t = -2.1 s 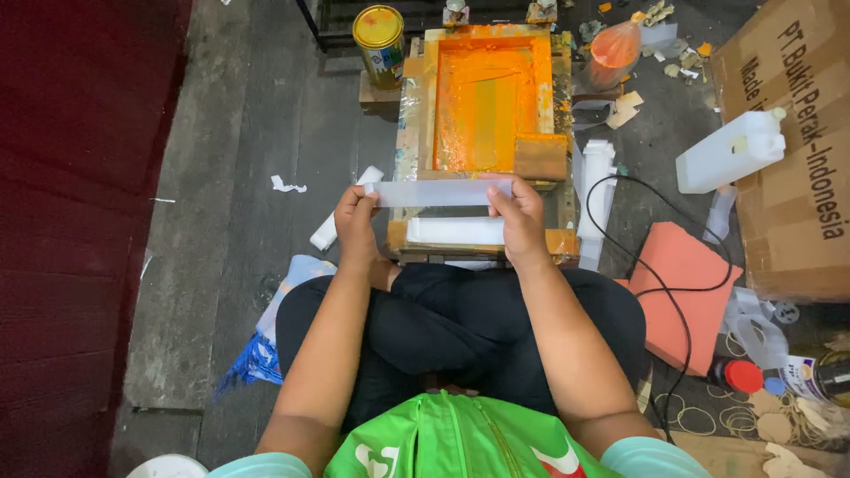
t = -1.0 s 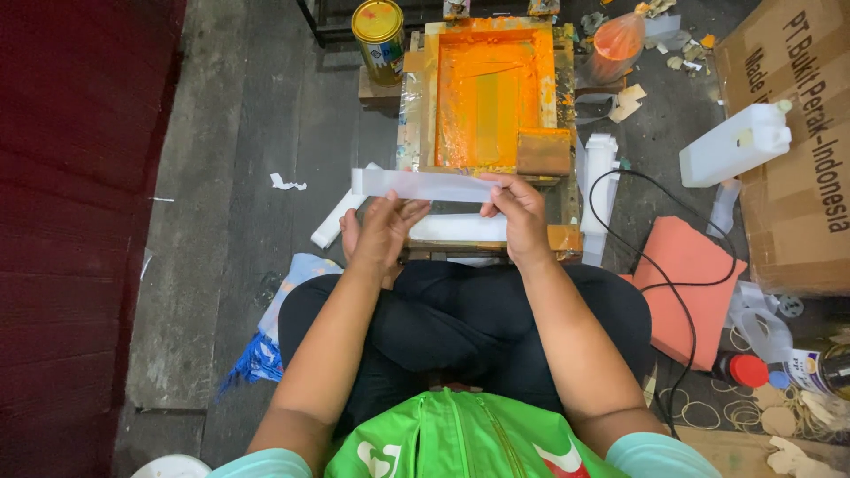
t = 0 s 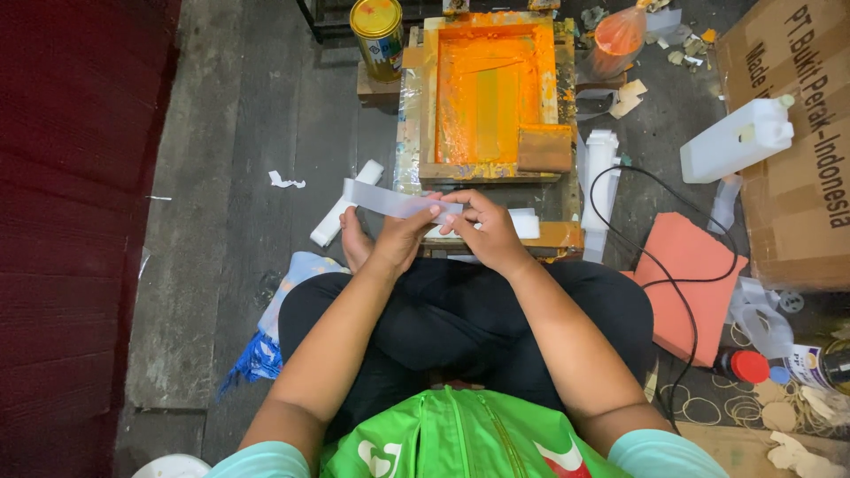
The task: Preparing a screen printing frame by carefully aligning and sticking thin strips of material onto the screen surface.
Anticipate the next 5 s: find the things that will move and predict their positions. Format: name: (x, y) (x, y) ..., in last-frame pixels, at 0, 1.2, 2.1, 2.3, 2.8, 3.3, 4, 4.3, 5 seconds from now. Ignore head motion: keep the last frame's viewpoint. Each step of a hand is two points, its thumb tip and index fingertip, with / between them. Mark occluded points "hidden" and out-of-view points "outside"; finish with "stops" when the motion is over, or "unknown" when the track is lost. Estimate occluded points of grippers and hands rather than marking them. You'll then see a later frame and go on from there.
translucent white strip: (402, 206) (444, 189) (457, 179) (458, 175) (458, 175) (459, 178) (458, 162) (460, 171) (470, 172)
left hand: (440, 208)/(435, 191) (402, 187)/(397, 179) (390, 182)/(388, 174) (388, 183)/(386, 174) (390, 186)/(383, 186) (378, 196)/(382, 188) (370, 186)/(379, 161) (377, 185)/(381, 164) (380, 190)/(387, 164)
right hand: (449, 216)/(441, 199) (509, 183)/(506, 173) (523, 179)/(521, 169) (520, 178)/(520, 169) (523, 179)/(525, 177) (528, 187)/(522, 181) (553, 182)/(531, 147) (560, 180)/(534, 147) (529, 180)/(533, 142)

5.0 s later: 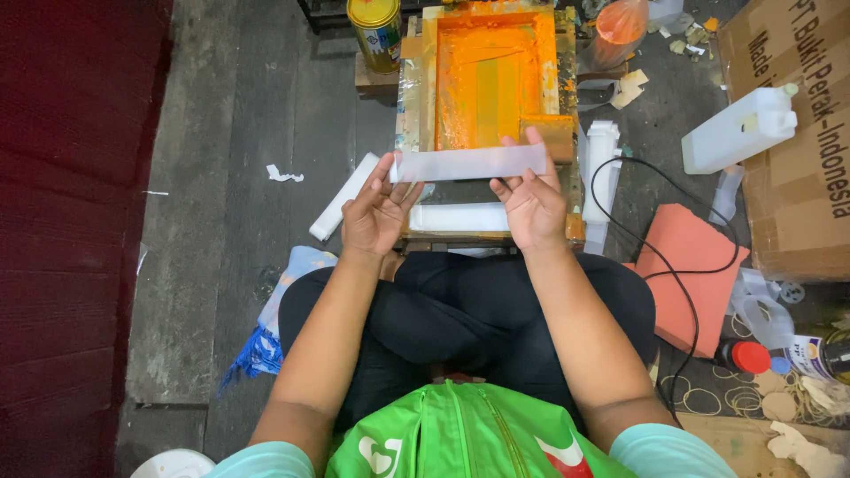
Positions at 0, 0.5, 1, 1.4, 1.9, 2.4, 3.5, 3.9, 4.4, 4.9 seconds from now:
translucent white strip: (469, 163) (506, 187) (521, 207) (525, 204) (515, 202) (486, 195) (425, 182) (423, 178) (411, 191) (404, 198)
left hand: (378, 183)/(386, 156) (413, 202)/(427, 170) (434, 215)/(449, 186) (437, 213)/(446, 191) (430, 201)/(435, 187) (411, 185)/(407, 174) (354, 170)/(347, 163) (345, 165)/(343, 152) (409, 189)/(415, 165) (449, 205)/(446, 181)
right hand: (529, 172)/(533, 133) (501, 185)/(491, 145) (462, 204)/(455, 165) (463, 200)/(448, 177) (468, 195)/(455, 178) (474, 189)/(461, 173) (486, 180)/(471, 169) (485, 182)/(483, 170) (471, 193)/(469, 183) (451, 211)/(452, 204)

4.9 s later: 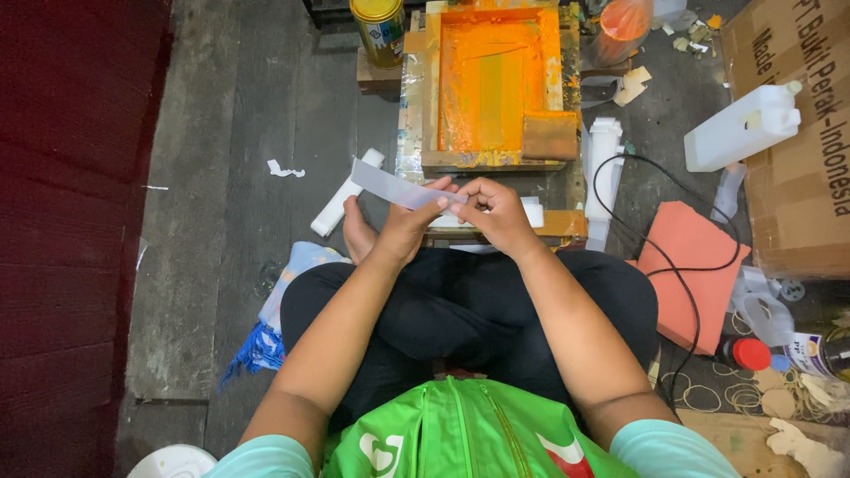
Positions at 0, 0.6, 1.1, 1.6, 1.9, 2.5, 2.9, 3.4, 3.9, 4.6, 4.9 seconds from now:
translucent white strip: (406, 194) (405, 185) (440, 173) (457, 166) (463, 168) (478, 180) (490, 202) (485, 221) (479, 209) (454, 210) (456, 226)
orange-inked wooden screen frame: (494, 81) (494, 81) (494, 81) (494, 81) (494, 81) (494, 81) (494, 81) (494, 81) (494, 81) (483, 80) (485, 66)
wooden squeegee: (550, 135) (550, 135) (550, 135) (550, 135) (550, 135) (550, 135) (550, 135) (550, 135) (550, 135) (538, 136) (547, 104)
left hand: (451, 201)/(448, 177) (426, 185)/(421, 171) (402, 175)/(397, 165) (390, 172)/(387, 162) (394, 176)/(389, 166) (418, 200)/(413, 189) (440, 239)/(443, 218) (450, 269)/(457, 247) (451, 262)/(457, 235) (444, 256)/(446, 230) (446, 266)/(449, 241)
right hand: (453, 207)/(455, 200) (471, 189)/(471, 187) (503, 170)/(504, 166) (525, 162)/(527, 159) (525, 165)/(527, 164) (532, 171)/(546, 156) (540, 167)/(556, 156) (523, 173)/(532, 169) (521, 156)/(520, 140) (513, 169)/(518, 122) (518, 145)/(529, 114)

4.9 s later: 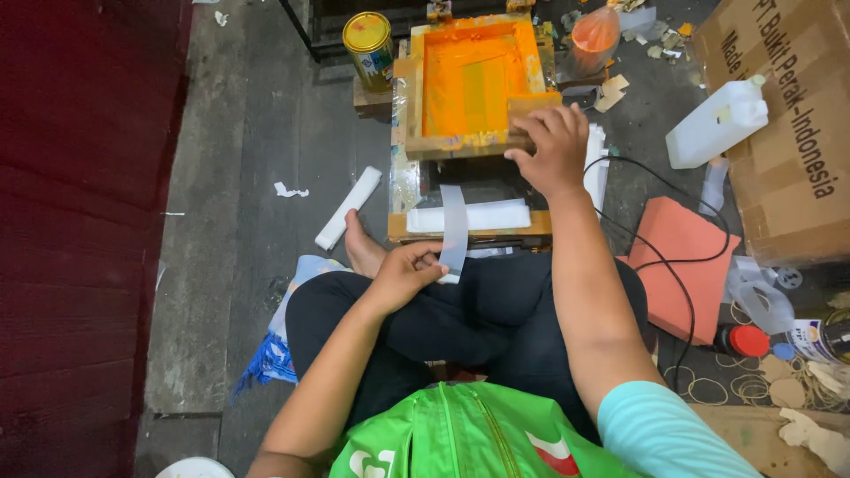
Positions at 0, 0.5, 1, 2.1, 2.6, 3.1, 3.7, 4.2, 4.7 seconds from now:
translucent white strip: (454, 231) (474, 158) (473, 148) (477, 167) hidden hidden hidden hidden hidden
orange-inked wooden screen frame: (475, 85) (477, 63) (480, 65) (475, 89) (474, 97) stops
wooden squeegee: (534, 114) (541, 74) (541, 72) (530, 125) (525, 140) (515, 156) (486, 89) (474, 106) (475, 155)
left hand: (447, 270)/(450, 246) (470, 184)/(464, 170) (492, 202)/(482, 182) (443, 174)/(424, 141) (447, 198)/(427, 165) (442, 201)/(420, 171) (438, 154)/(418, 125) (429, 139)/(415, 115) (438, 188)/(420, 165)
right hand: (510, 153)/(517, 123) (513, 112)/(525, 89) (513, 109)/(524, 86) (506, 157)/(514, 110) (503, 174)/(510, 120) (508, 170)/(501, 145) (485, 96)/(488, 100) (472, 120)/(459, 96) (468, 164)/(459, 156)

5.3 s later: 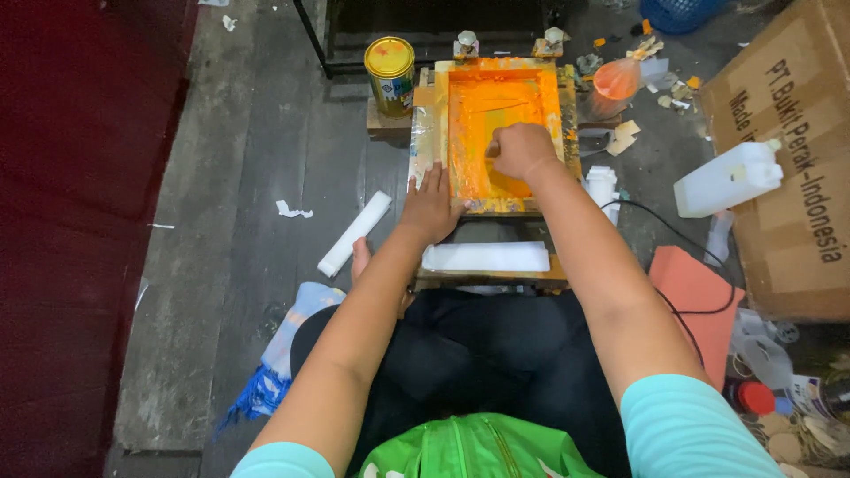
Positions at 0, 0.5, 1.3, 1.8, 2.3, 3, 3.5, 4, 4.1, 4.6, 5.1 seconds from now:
wooden squeegee: (510, 147) (502, 142) (500, 198) (506, 151) (509, 148) (508, 196) (509, 197) (515, 146) (509, 146) (503, 189) (501, 197)
left hand: (473, 200)/(446, 173) (466, 174)/(445, 152) (458, 228)/(441, 204) (464, 191)/(443, 170) (458, 170)/(444, 146) (455, 229)/(439, 203) (462, 225)/(441, 199) (457, 165)/(446, 151) (457, 164)/(445, 150) (461, 203)/(440, 175) (463, 239)/(438, 207)
right hand: (505, 157)/(499, 148) (497, 162)/(488, 132) (491, 211)/(483, 187) (495, 162)/(493, 155) (497, 159)/(496, 138) (498, 209)/(494, 188) (503, 220)/(494, 188) (510, 156)/(502, 140) (503, 164)/(497, 139) (491, 203)/(489, 180) (487, 225)/(487, 184)

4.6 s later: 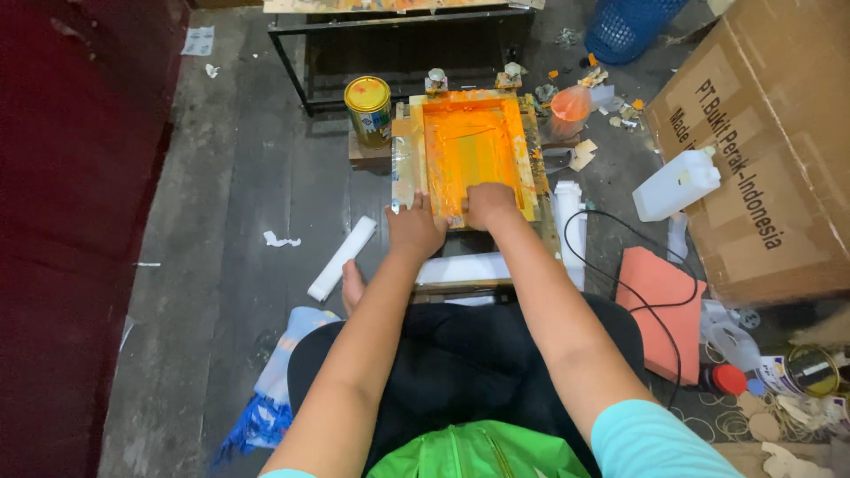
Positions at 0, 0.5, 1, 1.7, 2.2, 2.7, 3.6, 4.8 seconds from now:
wooden squeegee: (485, 204) (484, 212) (487, 205) (482, 171) (484, 213) (486, 214) (479, 179) (489, 187)
left hand: (448, 219)/(426, 195) (452, 251)/(427, 224) (448, 221)/(428, 200) (448, 195)/(427, 173) (451, 243)/(428, 215) (452, 243)/(428, 220) (442, 204)/(423, 181) (449, 213)/(426, 200)
right hand: (475, 218)/(471, 197) (474, 238)/(470, 200) (480, 217)/(477, 204) (480, 187)/(469, 160) (477, 237)/(469, 202) (483, 235)/(468, 200) (478, 194)/(462, 168) (484, 199)/(475, 187)

